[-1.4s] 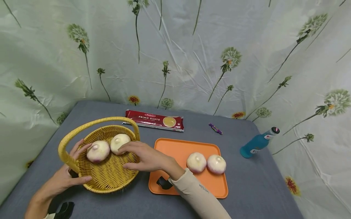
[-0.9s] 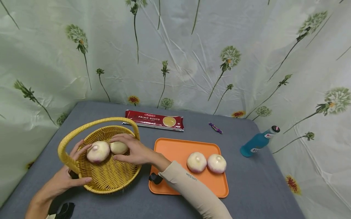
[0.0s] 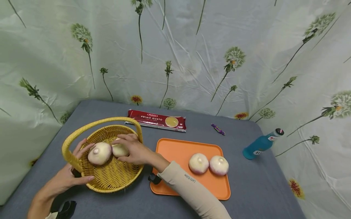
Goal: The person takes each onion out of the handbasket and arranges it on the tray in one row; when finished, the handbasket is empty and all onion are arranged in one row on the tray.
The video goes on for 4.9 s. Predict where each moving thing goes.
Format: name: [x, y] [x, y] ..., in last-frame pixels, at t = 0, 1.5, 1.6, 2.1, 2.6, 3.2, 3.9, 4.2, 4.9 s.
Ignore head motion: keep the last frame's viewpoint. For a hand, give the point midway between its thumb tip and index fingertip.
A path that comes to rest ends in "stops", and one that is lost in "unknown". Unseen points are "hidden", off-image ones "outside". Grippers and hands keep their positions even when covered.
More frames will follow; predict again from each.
peeled white-purple onion: [121, 148] [123, 156] [123, 156] [125, 158] [126, 161] [134, 160] [151, 158] [158, 157] [169, 157]
right hand: [112, 153] [113, 158] [113, 158] [115, 160] [115, 165] [123, 164] [140, 160] [148, 159] [160, 159]

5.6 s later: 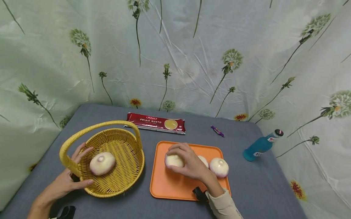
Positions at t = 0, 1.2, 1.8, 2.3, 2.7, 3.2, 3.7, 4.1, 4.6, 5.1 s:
right hand: [166, 163] [170, 163] [170, 164] [170, 164] [170, 164] [168, 163] [160, 164] [146, 171] [121, 175] [106, 167]

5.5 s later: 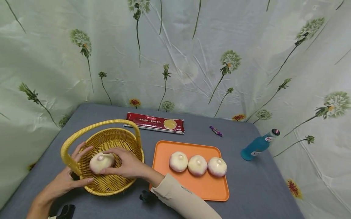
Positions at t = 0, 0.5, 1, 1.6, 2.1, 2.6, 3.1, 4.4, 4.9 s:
peeled white-purple onion: [102, 163] [102, 163] [101, 168] [101, 171] [104, 170] [104, 167] [106, 164] [130, 156] [141, 153]
right hand: [100, 163] [98, 163] [97, 168] [97, 170] [97, 170] [99, 167] [99, 165] [123, 157] [134, 153]

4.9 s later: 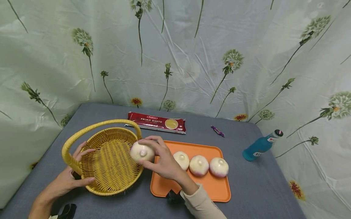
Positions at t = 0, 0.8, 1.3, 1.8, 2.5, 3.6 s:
peeled white-purple onion: [143, 153] [155, 150] [158, 150] [160, 151] [160, 154] [161, 157]
right hand: [136, 153] [149, 151] [152, 152] [154, 151] [156, 154] [157, 157]

